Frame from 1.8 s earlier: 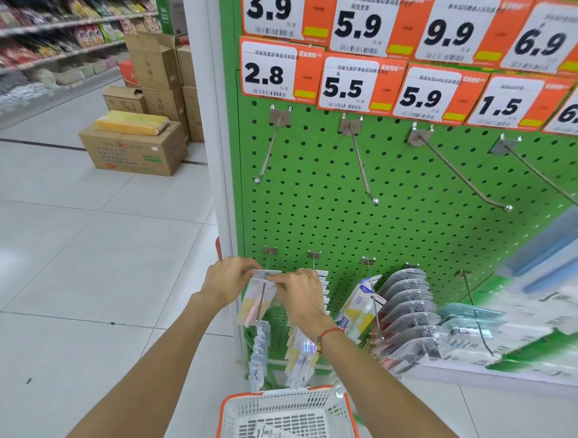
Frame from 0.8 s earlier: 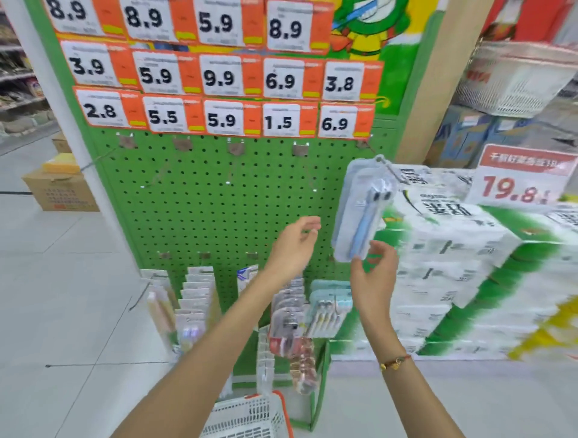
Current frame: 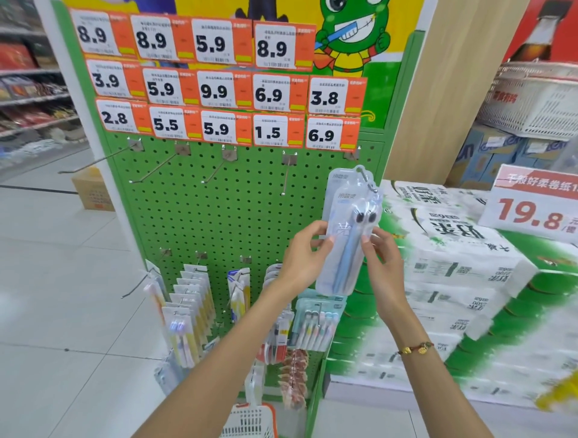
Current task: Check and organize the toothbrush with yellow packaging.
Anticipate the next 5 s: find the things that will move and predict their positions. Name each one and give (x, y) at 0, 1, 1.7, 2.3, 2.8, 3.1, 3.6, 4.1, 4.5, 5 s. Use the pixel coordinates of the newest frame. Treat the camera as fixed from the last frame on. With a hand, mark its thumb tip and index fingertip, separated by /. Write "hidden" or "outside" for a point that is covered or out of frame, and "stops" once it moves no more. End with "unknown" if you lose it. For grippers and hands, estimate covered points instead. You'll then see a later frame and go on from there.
blue and white toothbrush twin pack: (348, 239) (272, 343) (260, 352) (243, 325) (251, 344) (253, 350) (237, 315) (280, 304) (298, 279) (294, 264)
blue and white toothbrush twin pack: (338, 185) (338, 185) (338, 185) (338, 185) (338, 185) (338, 185) (338, 185) (338, 185) (338, 185) (343, 222)
left hand: (334, 235)/(340, 228) (256, 334)/(262, 319) (241, 344)/(248, 322) (231, 324)/(225, 304) (228, 326)/(254, 324) (230, 329)/(256, 324) (239, 317)/(251, 310) (253, 277)/(245, 267) (281, 260)/(283, 252) (278, 251)/(284, 242)
right hand: (362, 235)/(363, 229) (274, 283)/(279, 281) (242, 326)/(267, 277) (251, 348)/(248, 323) (259, 309)/(271, 296) (265, 308)/(265, 307) (238, 345)/(241, 318) (292, 314)/(286, 305) (364, 226)/(380, 216) (356, 204)/(352, 212)

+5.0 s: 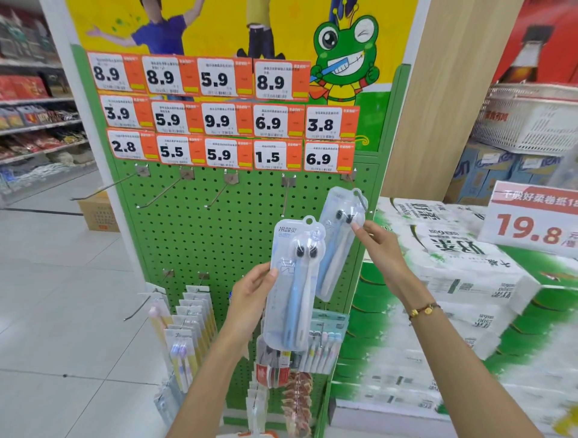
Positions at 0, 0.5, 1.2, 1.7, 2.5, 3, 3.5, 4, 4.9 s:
blue and white toothbrush twin pack: (293, 284) (303, 283) (347, 269) (338, 236) stops
blue and white toothbrush twin pack: (340, 242) (364, 268) (406, 288) (386, 294) (310, 335) (284, 360) (281, 355) (252, 341) (248, 332)
left hand: (278, 271)/(283, 263) (286, 269)/(293, 263) (330, 253)/(334, 246) (327, 231)/(326, 225) (296, 320)/(303, 317) (266, 337)/(273, 331) (260, 335)/(265, 324) (229, 330)/(235, 325) (239, 328)/(251, 323)
right hand: (353, 224)/(349, 232) (382, 240)/(372, 225) (425, 252)/(410, 233) (395, 249)/(388, 237) (320, 284)/(329, 272) (281, 317)/(289, 286) (277, 313)/(292, 277) (268, 344)/(275, 310) (246, 368)/(248, 347)

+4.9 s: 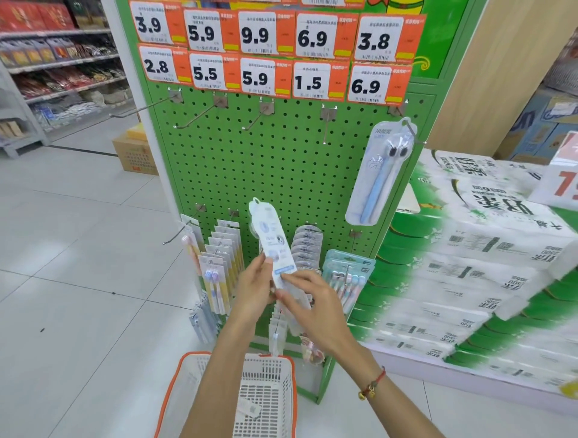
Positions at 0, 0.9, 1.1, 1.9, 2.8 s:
blue and white toothbrush twin pack: (278, 262) (292, 291) (279, 277) (336, 250) (393, 213)
left hand: (271, 256)/(282, 253) (273, 277)/(289, 276) (260, 269)/(274, 263) (324, 239)/(320, 228) (373, 189)/(372, 185)
right hand: (277, 291)/(278, 275) (298, 257)/(308, 232) (292, 289)/(292, 254) (348, 280)/(335, 263) (415, 184)/(440, 151)

